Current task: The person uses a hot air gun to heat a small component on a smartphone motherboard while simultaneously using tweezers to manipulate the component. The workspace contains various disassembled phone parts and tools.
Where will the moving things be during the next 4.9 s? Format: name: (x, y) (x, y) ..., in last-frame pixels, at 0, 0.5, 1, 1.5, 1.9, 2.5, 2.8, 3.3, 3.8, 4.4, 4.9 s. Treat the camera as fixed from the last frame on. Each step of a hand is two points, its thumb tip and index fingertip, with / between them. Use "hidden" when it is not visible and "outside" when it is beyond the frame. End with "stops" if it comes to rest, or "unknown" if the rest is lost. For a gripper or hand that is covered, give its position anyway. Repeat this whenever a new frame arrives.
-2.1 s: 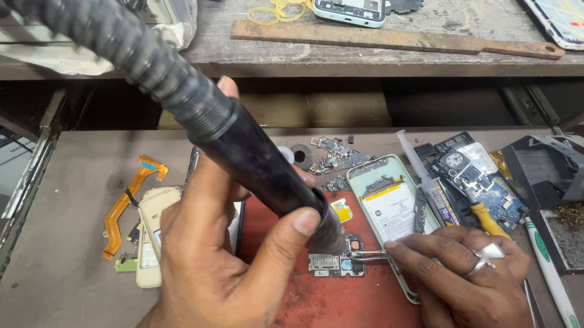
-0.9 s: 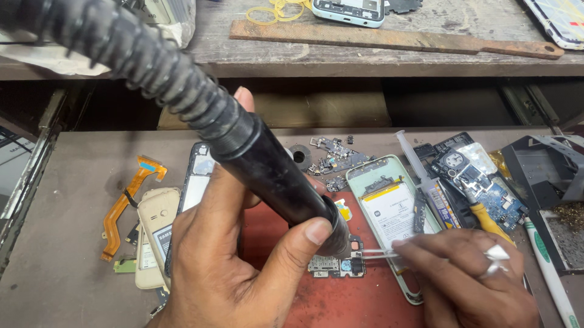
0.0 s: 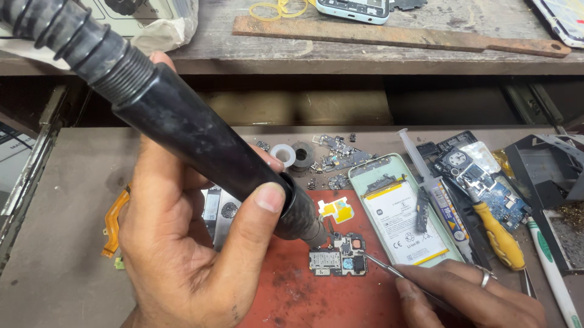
black hot air gun: (196, 135) (211, 142) (178, 137) (186, 141) (195, 141) (198, 142) (199, 141) (200, 141) (201, 142) stops
metal tweezers: (398, 274) (390, 287) (391, 282) stops
left hand: (267, 184)/(172, 75) (283, 191)/(181, 78) (265, 174)/(138, 61) (265, 182)/(147, 71) (271, 184)/(163, 80) (274, 186)/(165, 77) (274, 183)/(164, 73) (277, 186)/(167, 75) (275, 187)/(167, 76) (279, 187)/(174, 74) (276, 190)/(172, 75)
right hand: (407, 283)/(404, 264) (400, 295)/(403, 277) (399, 289)/(403, 277) (396, 290)/(399, 276) (395, 289)/(398, 277) (395, 287)/(397, 273) (393, 287)/(395, 275) (395, 286)/(399, 271) stops

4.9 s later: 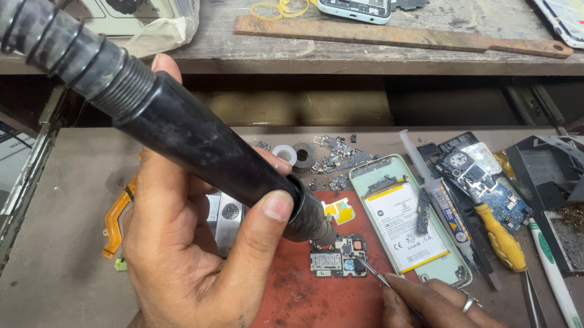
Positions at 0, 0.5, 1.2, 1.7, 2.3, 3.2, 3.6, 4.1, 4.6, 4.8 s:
black hot air gun: (204, 144) (228, 152) (268, 166) (265, 163) (265, 162) (267, 164) (269, 164) (263, 164) stops
left hand: (276, 193)/(170, 77) (295, 200)/(201, 84) (324, 217)/(252, 101) (319, 217)/(250, 100) (320, 217)/(249, 99) (324, 219)/(250, 99) (324, 219)/(254, 100) (320, 217)/(247, 98) (321, 213)/(245, 99) (320, 214)/(243, 106)
right hand: (394, 286)/(398, 272) (397, 285)/(399, 273) (397, 285)/(397, 273) (399, 286)/(400, 272) (397, 288)/(397, 273) (399, 287)/(403, 273) (399, 286)/(402, 274) (396, 289)/(396, 275) (398, 301)/(397, 277) (396, 299)/(393, 281)

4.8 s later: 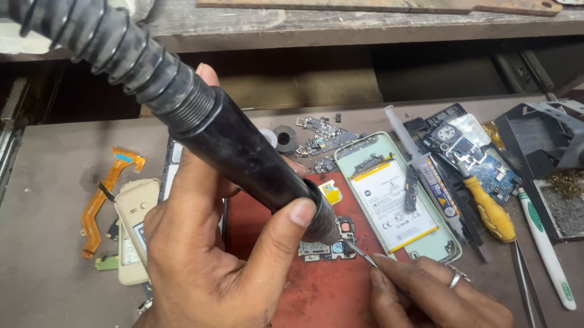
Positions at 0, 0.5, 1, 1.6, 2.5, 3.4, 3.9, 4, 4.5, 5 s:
left hand: (299, 198)/(207, 83) (298, 203)/(206, 89) (295, 200)/(205, 91) (295, 198)/(222, 101) (297, 193)/(233, 119) (294, 198)/(240, 115) stops

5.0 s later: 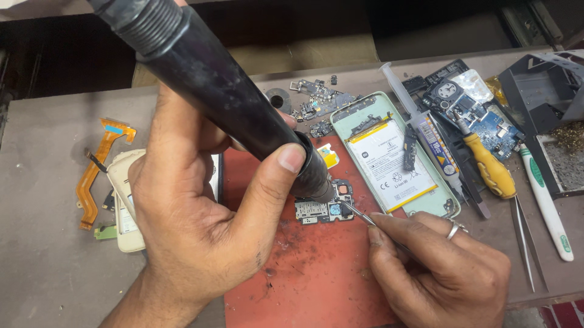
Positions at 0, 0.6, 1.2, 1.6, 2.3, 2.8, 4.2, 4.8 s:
left hand: (283, 144)/(218, 51) (285, 145)/(206, 43) (285, 145)/(185, 27) (287, 146)/(190, 32) (287, 147)/(190, 33) (288, 148)/(189, 32) (290, 147)/(189, 28) (290, 146)/(194, 30)

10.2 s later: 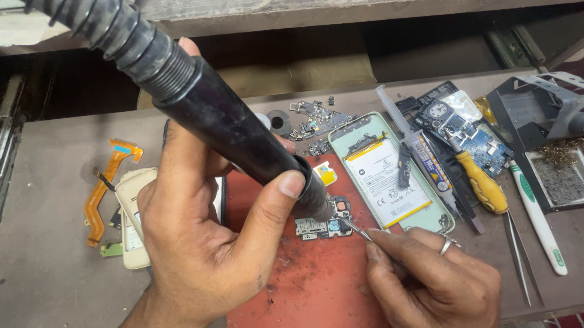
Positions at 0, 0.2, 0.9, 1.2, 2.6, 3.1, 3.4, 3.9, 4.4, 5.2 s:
black hot air gun: (220, 118) (221, 118) (222, 120) (223, 119) (215, 115) (224, 118) (219, 115) (221, 117) (215, 113) (140, 143)
left hand: (290, 165)/(189, 54) (288, 173)/(190, 61) (290, 173)/(191, 58) (290, 171)/(191, 60) (283, 164)/(184, 55) (290, 171)/(191, 60) (288, 161)/(194, 49) (288, 167)/(190, 58) (283, 165)/(182, 57) (256, 163)/(120, 80)

